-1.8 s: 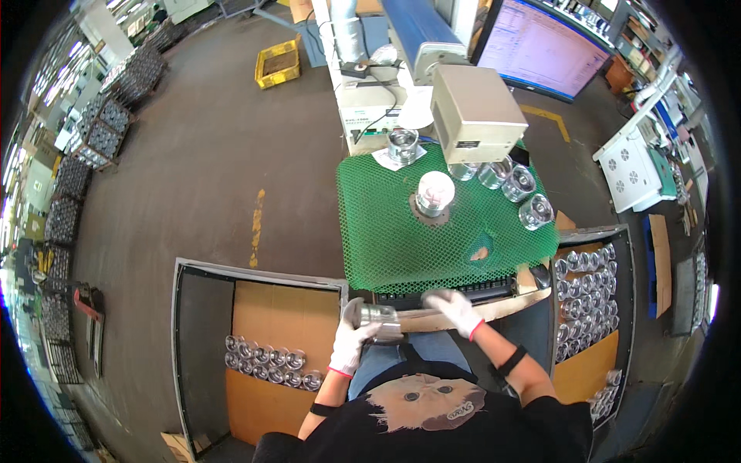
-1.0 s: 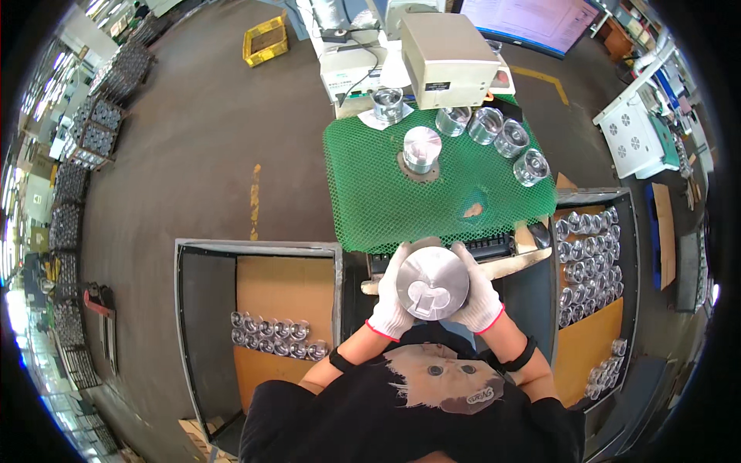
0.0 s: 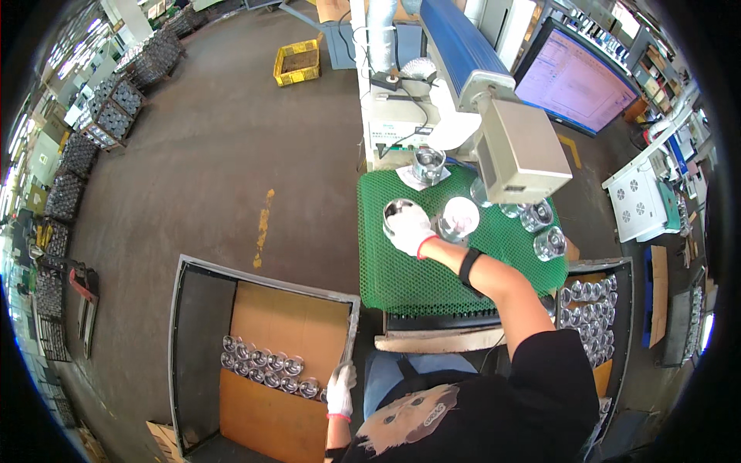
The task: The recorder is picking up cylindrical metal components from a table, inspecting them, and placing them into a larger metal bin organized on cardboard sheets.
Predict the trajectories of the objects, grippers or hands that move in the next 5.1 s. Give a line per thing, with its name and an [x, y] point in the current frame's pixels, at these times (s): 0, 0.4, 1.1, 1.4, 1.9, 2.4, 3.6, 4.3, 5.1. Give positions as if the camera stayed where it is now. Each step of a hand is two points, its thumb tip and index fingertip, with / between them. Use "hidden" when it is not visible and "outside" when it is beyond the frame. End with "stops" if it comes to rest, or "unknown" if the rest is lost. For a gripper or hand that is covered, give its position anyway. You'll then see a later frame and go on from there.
silver metal piston: [399, 216] [399, 183] stops
left hand: [346, 367]/[352, 363] [355, 353]/[358, 351] [402, 320]/[401, 320] [431, 316]/[426, 314] [453, 343]/[445, 340] [488, 344]/[477, 342] [482, 373]/[466, 372] [482, 349]/[469, 347] [393, 404]/[385, 403]
right hand: [395, 228]/[399, 227] [393, 210]/[395, 203] [531, 363]/[533, 359] [556, 354]/[552, 355] [551, 343]/[540, 360] [535, 363]/[531, 361] [525, 352]/[525, 349] [578, 352]/[577, 350] [518, 261]/[504, 252]

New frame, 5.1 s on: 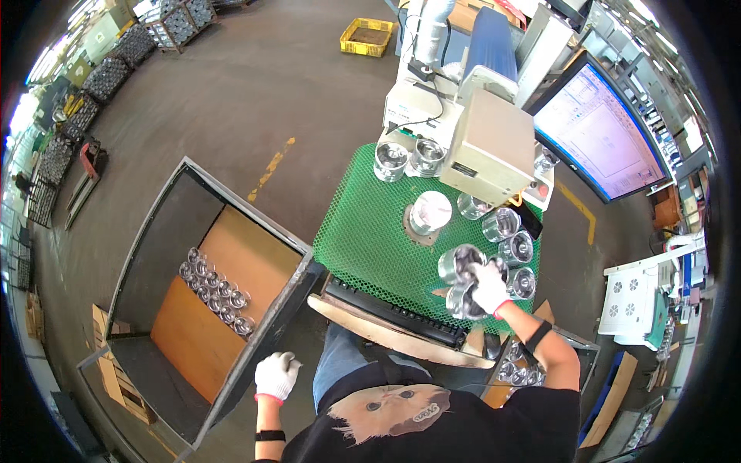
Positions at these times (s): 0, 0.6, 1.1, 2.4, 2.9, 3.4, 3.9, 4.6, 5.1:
silver metal piston: [430, 213] [430, 213] [430, 213] [348, 244] [248, 329] [307, 290] [354, 328] [375, 198] [373, 188]
silver metal piston: [465, 301] [470, 283] [394, 286] [434, 222] [429, 213] stops
silver metal piston: [461, 264] [473, 250] stops
left hand: [298, 364]/[293, 360] [279, 297]/[278, 291] [354, 263]/[367, 270] [350, 242]/[340, 223] [242, 322]/[246, 314] [302, 291]/[304, 272] [349, 347]/[363, 297] [280, 323]/[266, 305] [269, 318]/[256, 304]
right hand: [479, 286]/[469, 270] [463, 295]/[478, 287] [406, 289]/[403, 278] [426, 232]/[448, 211] [415, 211]/[428, 194] [389, 286]/[400, 276] [382, 315]/[369, 308] [366, 205]/[367, 202] [367, 280]/[368, 277]

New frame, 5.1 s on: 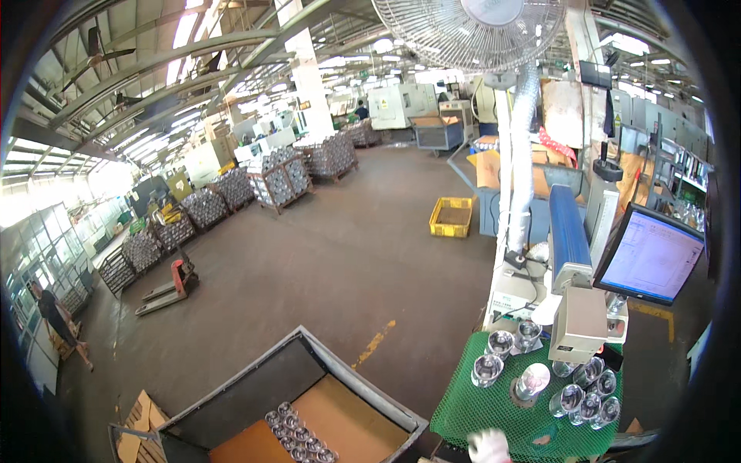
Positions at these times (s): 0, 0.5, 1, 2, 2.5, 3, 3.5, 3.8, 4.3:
silver metal piston: [566, 400] [566, 400] [566, 400] [566, 400] [566, 400] [566, 400] [563, 398] [559, 405] [443, 446]
left hand: outside/[360, 462] [389, 437]/[378, 423] outside outside outside outside outside [417, 446]/[421, 447] [417, 440]/[434, 440]
right hand: [475, 442]/[475, 440] outside outside outside outside outside [568, 416]/[566, 405] [561, 421]/[562, 416] [450, 450]/[448, 440]

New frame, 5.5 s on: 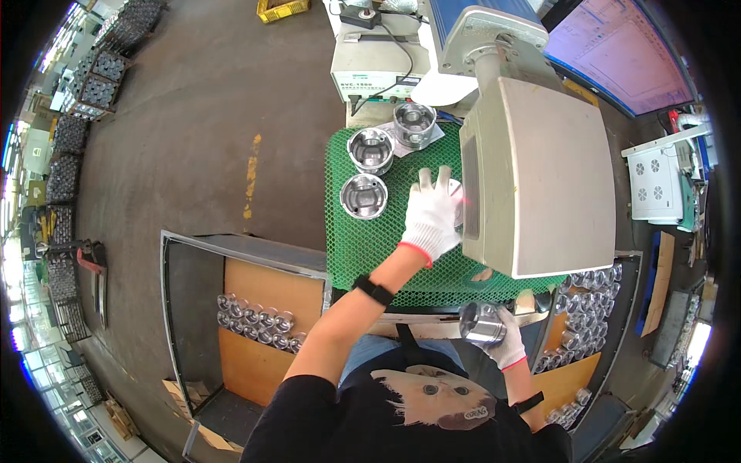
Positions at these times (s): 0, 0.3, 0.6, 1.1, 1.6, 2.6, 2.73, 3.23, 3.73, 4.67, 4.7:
silver metal piston: [452, 201] [438, 202] [336, 293] [301, 371] [342, 334] [376, 334] [384, 300] [369, 232] [370, 243] stops
silver metal piston: [482, 324] [481, 276] [448, 197] [443, 200] stops
silver metal piston: [533, 233] [533, 233] [533, 233] [533, 233] [533, 233] [533, 233] [533, 233] [533, 233] [532, 244] [322, 367] [316, 371]
left hand: [460, 223]/[458, 187] [448, 217]/[423, 169] [338, 302]/[317, 263] [295, 364]/[288, 350] [339, 328]/[347, 310] [356, 313]/[376, 311] [347, 315]/[357, 304] [332, 318]/[343, 309] [375, 289]/[383, 289] [344, 323]/[355, 306] [349, 335]/[350, 309]
right hand: [503, 307]/[489, 304] [496, 262]/[496, 250] [430, 210]/[449, 175] [427, 196]/[441, 172] [435, 302]/[450, 282] [392, 327]/[390, 323] [399, 296]/[398, 288] [380, 233]/[388, 231] [525, 228]/[534, 226] [352, 376]/[344, 355] [343, 380]/[334, 353]

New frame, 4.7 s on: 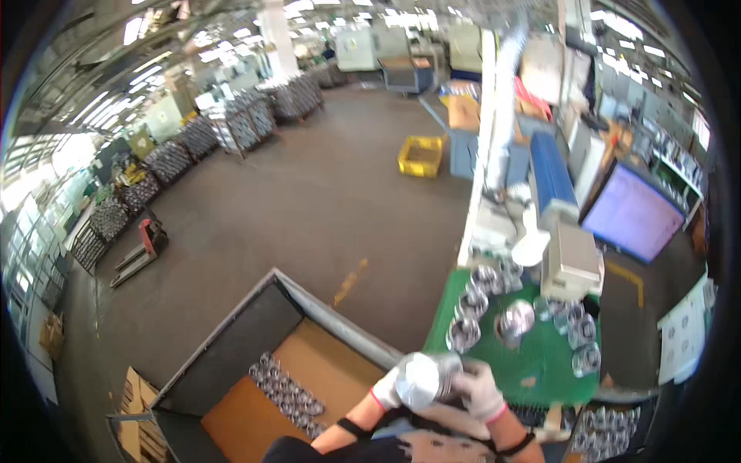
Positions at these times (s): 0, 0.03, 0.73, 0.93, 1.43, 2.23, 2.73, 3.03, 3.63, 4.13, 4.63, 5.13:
silver metal piston: [516, 318] [516, 318] [516, 318] [516, 318] [516, 318] [516, 318] [516, 318] [516, 318] [516, 318] [517, 321] [435, 366] [354, 426]
silver metal piston: [426, 380] [427, 375] [517, 395] [554, 389] [561, 383] [476, 405] [444, 372] [494, 387] [519, 422] [518, 411] [519, 317] [513, 317]
left hand: [431, 376]/[439, 370] [436, 381]/[439, 368] [505, 415]/[509, 404] [484, 416]/[484, 407] [447, 420]/[438, 414] [433, 396]/[433, 405] [414, 357]/[443, 365] [456, 377]/[465, 393] [417, 274]/[390, 268] [526, 324]/[521, 307] [436, 366]/[423, 345] [351, 417]/[351, 410]
right hand: [443, 394]/[444, 376] [441, 389]/[443, 367] [537, 378]/[510, 383] [568, 379]/[553, 380] [571, 381]/[561, 375] [491, 396]/[478, 390] [449, 397]/[464, 357] [501, 383]/[492, 373] [538, 412]/[527, 413] [532, 401]/[522, 402] [508, 323]/[521, 308] [502, 314]/[512, 302]

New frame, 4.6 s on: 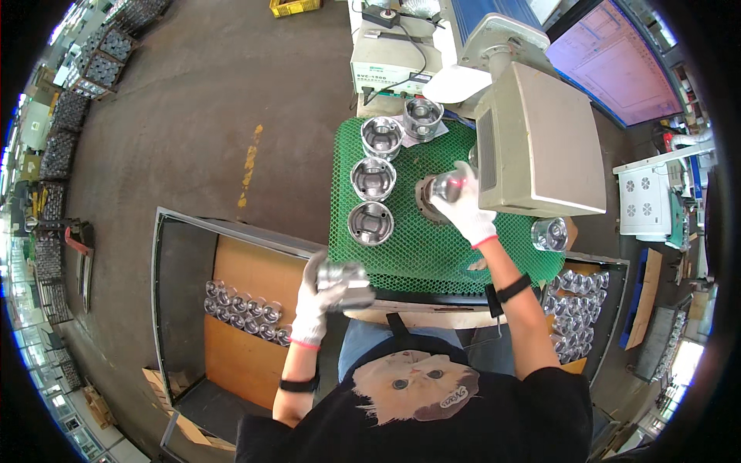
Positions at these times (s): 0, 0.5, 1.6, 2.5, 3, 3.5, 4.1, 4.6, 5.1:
silver metal piston: [345, 285] [298, 360] [390, 336] [405, 248] stops
silver metal piston: [549, 234] [549, 234] [549, 234] [549, 234] [544, 226] [495, 291] [339, 314] [454, 315] [526, 255]
left hand: [344, 286]/[324, 253] [290, 351]/[289, 339] [381, 319]/[399, 320] [360, 294]/[367, 291] [378, 275]/[381, 273] [322, 302]/[326, 296] [294, 304]/[333, 277] [452, 288]/[461, 300] [400, 286]/[401, 281]
right hand: [433, 197]/[450, 168] [422, 181]/[435, 161] [399, 333]/[400, 322] [416, 246]/[417, 232] [529, 233]/[541, 225] [500, 276]/[504, 273] [370, 311]/[367, 299] [467, 288]/[458, 264] [541, 258]/[529, 246]

